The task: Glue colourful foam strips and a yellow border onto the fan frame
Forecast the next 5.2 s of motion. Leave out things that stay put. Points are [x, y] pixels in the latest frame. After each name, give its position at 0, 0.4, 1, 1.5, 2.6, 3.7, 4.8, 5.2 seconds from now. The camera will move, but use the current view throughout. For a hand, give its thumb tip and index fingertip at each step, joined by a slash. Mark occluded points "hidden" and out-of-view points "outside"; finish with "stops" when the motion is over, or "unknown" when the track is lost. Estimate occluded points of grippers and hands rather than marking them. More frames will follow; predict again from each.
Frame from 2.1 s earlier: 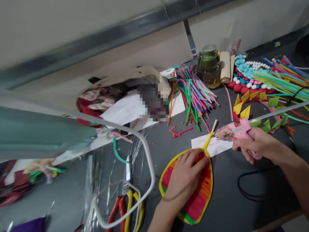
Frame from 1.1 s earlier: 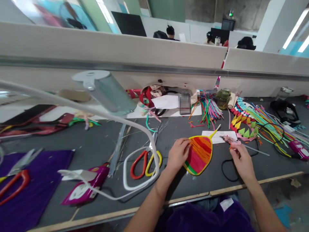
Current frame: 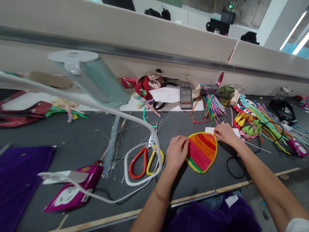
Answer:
striped fan with yellow border: [201, 152] [204, 152] [201, 154] [200, 154] [200, 151] [209, 147] [208, 144] [212, 154]
left hand: [188, 141]/[190, 142] [201, 140]/[203, 141] [211, 137]/[211, 138] [210, 138]/[210, 139] [188, 136]/[188, 137] [191, 155]/[192, 151] [192, 153]/[192, 147] [194, 150]/[194, 149]
right hand: [215, 133]/[216, 135] [220, 151]/[217, 152] [213, 163]/[208, 163] [212, 163]/[208, 163] [214, 168]/[212, 161] [223, 139]/[220, 136] [226, 149]/[224, 143] [230, 158]/[227, 151]

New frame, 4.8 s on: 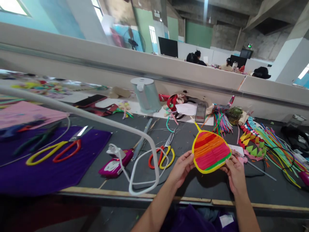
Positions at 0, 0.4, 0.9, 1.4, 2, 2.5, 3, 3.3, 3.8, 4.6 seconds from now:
striped fan with yellow border: [211, 152] [213, 161] [216, 167] [215, 167] [218, 166] [209, 172] [209, 168] [208, 169] [207, 168] [209, 166]
left hand: [197, 155]/[198, 152] [199, 152]/[199, 153] [207, 157]/[208, 162] [201, 155]/[204, 160] [200, 160]/[200, 160] [203, 154]/[203, 151] [200, 152]/[198, 155] [200, 150]/[199, 154] [201, 152]/[200, 153] [199, 153]/[201, 149]
right hand: [225, 159]/[225, 154] [228, 169]/[228, 164] [224, 170]/[223, 166] [226, 171]/[226, 168] [236, 179]/[236, 174] [226, 201]/[221, 192] [225, 177]/[223, 177] [224, 179]/[221, 177] [221, 180]/[219, 175] [225, 179]/[225, 175]

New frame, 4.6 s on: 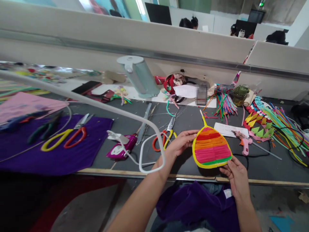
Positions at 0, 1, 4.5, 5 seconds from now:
right hand: [227, 160]/[227, 156] [222, 165]/[222, 157] unknown

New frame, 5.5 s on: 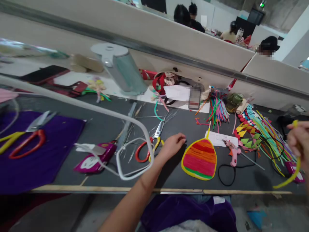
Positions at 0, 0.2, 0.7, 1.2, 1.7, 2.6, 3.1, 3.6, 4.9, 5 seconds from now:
striped fan with yellow border: [200, 160] [200, 160] [201, 162] [201, 163] [200, 166] [195, 165] [196, 164] [197, 170] [195, 172] [194, 172]
yellow pipe cleaner: [295, 174] [259, 190] [227, 202] [223, 202] [222, 209] [218, 199] [220, 201] [222, 207] [226, 220] [226, 220]
left hand: [184, 140]/[185, 139] [187, 145]/[187, 147] [194, 146]/[193, 143] [196, 147]/[196, 145] [198, 147]/[194, 152] [186, 157]/[183, 157] [186, 156]/[184, 155] [190, 145]/[189, 147] [201, 154]/[198, 152] [201, 154]/[198, 153]
right hand: [282, 134]/[280, 134] [254, 149]/[252, 150] [220, 168]/[219, 165] [217, 172]/[216, 169] [216, 177]/[214, 173] [214, 168]/[214, 162] [213, 176]/[211, 173] [214, 180]/[212, 175] [215, 170]/[210, 163] [215, 171]/[209, 163]

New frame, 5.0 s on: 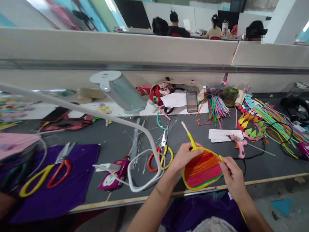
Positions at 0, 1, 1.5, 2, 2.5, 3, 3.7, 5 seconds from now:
striped fan with yellow border: [201, 169] [202, 166] [203, 166] [202, 170] [209, 156] stops
yellow pipe cleaner: [239, 208] [236, 201] [237, 195] [237, 197] [238, 188] [228, 153] [216, 138] [214, 138]
left hand: [205, 151]/[202, 151] [198, 144]/[197, 145] [201, 146]/[200, 146] [204, 149]/[203, 148] [213, 137]/[211, 134] [208, 135]/[210, 131] [208, 142]/[213, 139] [208, 144]/[215, 138]
right hand: [221, 164]/[215, 158] [224, 166]/[219, 161] [224, 162]/[225, 159] [225, 163]/[223, 161] [227, 157]/[225, 156] [227, 152]/[224, 152] [219, 140]/[216, 143] [218, 142]/[214, 142]

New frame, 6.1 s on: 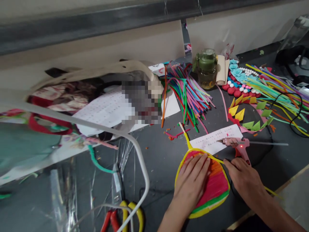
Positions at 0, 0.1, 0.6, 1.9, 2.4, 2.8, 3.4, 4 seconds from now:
yellow pipe cleaner: [221, 162] [221, 161] [221, 161] [220, 162] [220, 163] [221, 162] [221, 165] [223, 169]
left hand: [206, 172]/[211, 160] [208, 172]/[212, 160] [209, 174]/[213, 159] [209, 173]/[211, 157] [209, 172]/[211, 156] [208, 170]/[212, 156] [210, 171]/[215, 159] [217, 178]/[217, 160]
right hand: [233, 167]/[223, 162] [233, 167]/[224, 161] [232, 168]/[224, 161] [231, 169]/[223, 162] [230, 167]/[221, 162] [226, 167]/[221, 162] [227, 169]/[221, 169] [229, 182]/[221, 176]

